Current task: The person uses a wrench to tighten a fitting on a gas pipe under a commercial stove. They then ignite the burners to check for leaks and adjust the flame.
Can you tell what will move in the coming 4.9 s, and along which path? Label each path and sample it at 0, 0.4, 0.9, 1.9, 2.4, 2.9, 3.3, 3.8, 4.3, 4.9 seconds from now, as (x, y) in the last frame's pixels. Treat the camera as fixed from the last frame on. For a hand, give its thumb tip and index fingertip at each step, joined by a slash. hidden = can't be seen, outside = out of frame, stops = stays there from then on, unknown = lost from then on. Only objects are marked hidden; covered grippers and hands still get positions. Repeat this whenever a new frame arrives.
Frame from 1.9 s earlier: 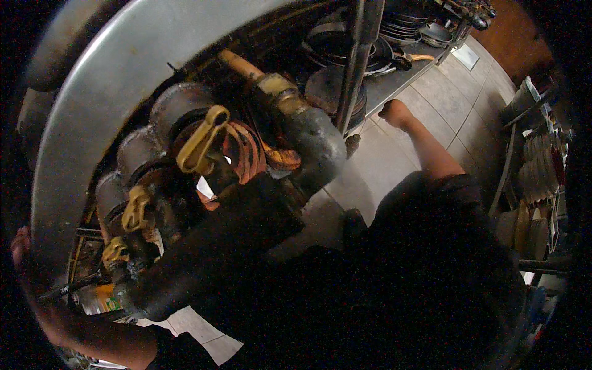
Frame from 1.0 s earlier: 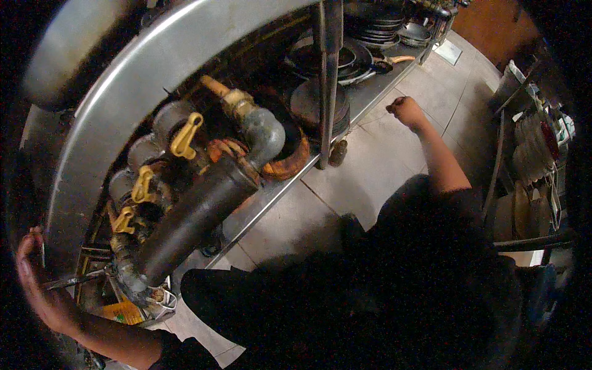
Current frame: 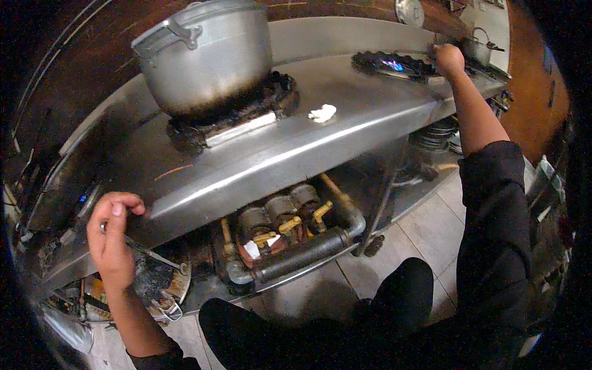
silver wrench: (151, 253) (154, 238) (177, 207) (216, 228) hidden hidden hidden hidden hidden hidden
thin wire lighting rod with wick tip: (461, 96) (465, 46) (411, 40) (313, 83) (305, 84) (327, 72) (345, 64) (393, 99) (424, 170) (432, 75)
left hand: (125, 198)/(141, 200) (122, 189)/(137, 186) (244, 198)/(234, 173) (332, 244)/(326, 237) (288, 287)/(306, 261) (257, 257)/(258, 235) (272, 251)/(270, 238) (254, 251)/(259, 237) (268, 253)/(274, 238) (277, 262)/(260, 244)
right hand: (453, 45)/(458, 49) (443, 52)/(448, 58) (452, 47)/(453, 49) (350, 69)/(358, 76) (350, 71)/(357, 77) (388, 62)/(389, 74) (413, 62)/(410, 74) (504, 124)/(497, 134) (520, 174)/(510, 179) (497, 158)/(487, 157)

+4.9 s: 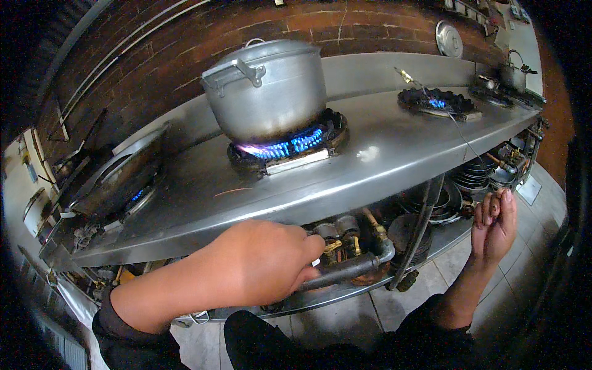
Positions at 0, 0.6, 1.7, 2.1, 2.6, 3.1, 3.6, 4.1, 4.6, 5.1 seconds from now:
silver wrench: hidden hidden (226, 255) hidden hidden hidden hidden hidden hidden (217, 293)
thin wire lighting rod with wick tip: (453, 120) (446, 118) (447, 126) (449, 134) (461, 137) (453, 124) stops
left hand: (313, 274)/(301, 258) (310, 235)/(312, 220) (326, 278)/(315, 273) (290, 274)/(294, 251) (289, 280)/(295, 250) (293, 279)/(303, 254) (302, 273)/(307, 257) stops
right hand: (509, 192)/(500, 192) (490, 187)/(483, 185) stops

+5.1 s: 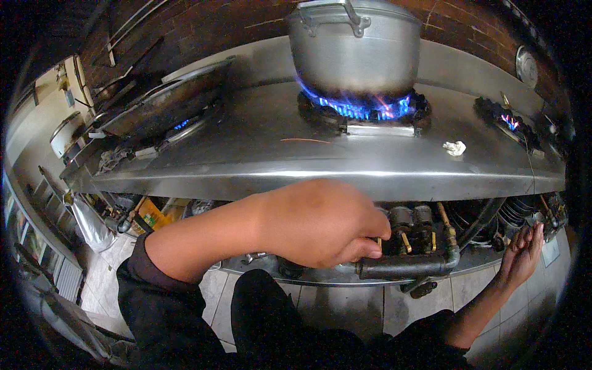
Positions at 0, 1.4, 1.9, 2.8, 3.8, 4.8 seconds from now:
silver wrench: (259, 256) (280, 274) (323, 237) hidden hidden (391, 325)
yellow gas valve lever: (406, 242) (406, 242) (405, 242) (403, 241) (399, 232) (404, 210)
yellow gas valve lever: (379, 244) hidden hidden hidden hidden (378, 218)
left hand: (371, 254)/(376, 238) (397, 239)/(385, 227) (429, 248)/(421, 231) (392, 259)/(401, 233) (397, 244)/(396, 229) (448, 323)/(446, 327)

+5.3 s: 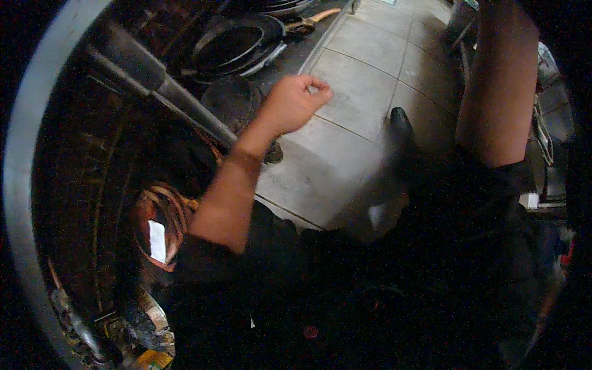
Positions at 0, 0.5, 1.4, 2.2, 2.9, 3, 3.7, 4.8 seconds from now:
left hand: (329, 96)/(321, 94) (327, 117)/(319, 115) (350, 16)/outside outside outside outside outside (362, 106)/(354, 111)

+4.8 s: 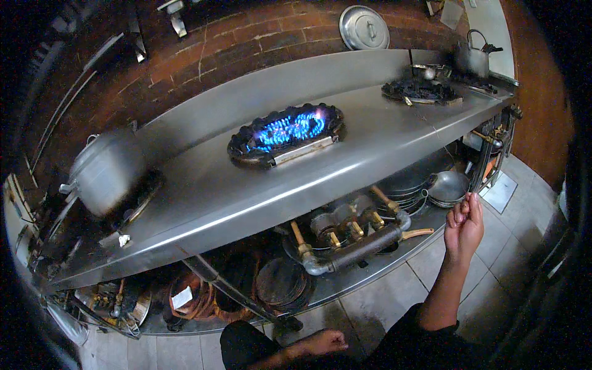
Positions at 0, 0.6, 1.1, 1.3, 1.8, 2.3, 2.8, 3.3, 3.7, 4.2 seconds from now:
thin wire lighting rod with wick tip: (435, 130) (408, 139) (407, 141) (405, 139) (404, 140) (423, 141) (441, 139) (460, 137) (463, 142) (474, 183)
left hand: (347, 350)/(342, 347) (346, 352)/(351, 348) (347, 352)/(351, 348) (347, 350)/(349, 348) (347, 352)/(349, 349) (351, 354)/(349, 350) outside/(356, 368) outside/(363, 369) (367, 365)/(364, 359) (330, 344)/(327, 339)
right hand: (477, 195)/(470, 195) (463, 195)/(455, 195) (461, 196)/(453, 196) (459, 194)/(451, 195) (460, 195)/(451, 194) (475, 198)/(465, 197) unknown

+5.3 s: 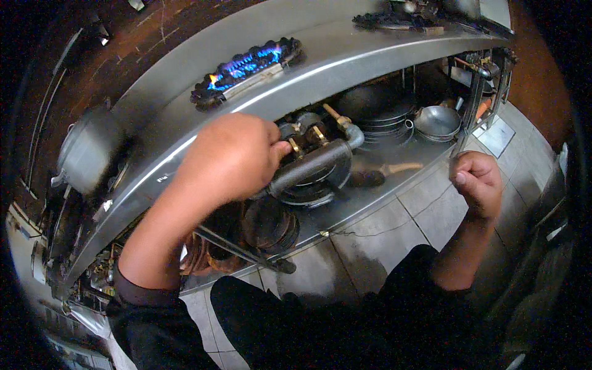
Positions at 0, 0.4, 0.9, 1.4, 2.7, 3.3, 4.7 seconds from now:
thin wire lighting rod with wick tip: (407, 220) (372, 229) (333, 243) hidden hidden hidden hidden
yellow gas valve lever: (278, 151) (271, 155) (261, 161) (250, 169) hidden hidden hidden
yellow gas valve lever: (295, 146) (303, 131) (283, 147) (259, 167) hidden hidden hidden
yellow gas valve lever: (319, 135) (318, 131) (316, 126) (268, 165) hidden hidden hidden
left hand: (281, 154)/(261, 149) (321, 142)/(307, 125) (324, 132)/(288, 121) (243, 248)/(232, 239) (263, 258)/(260, 259) (261, 257)/(258, 258) (267, 254)/(264, 253)
right hand: (458, 177)/(458, 180) (401, 190)/(407, 195) (346, 210)/(357, 211) (306, 225)/(316, 228) (287, 255)/(294, 250) (289, 255)/(295, 253) (288, 251)/(286, 250)

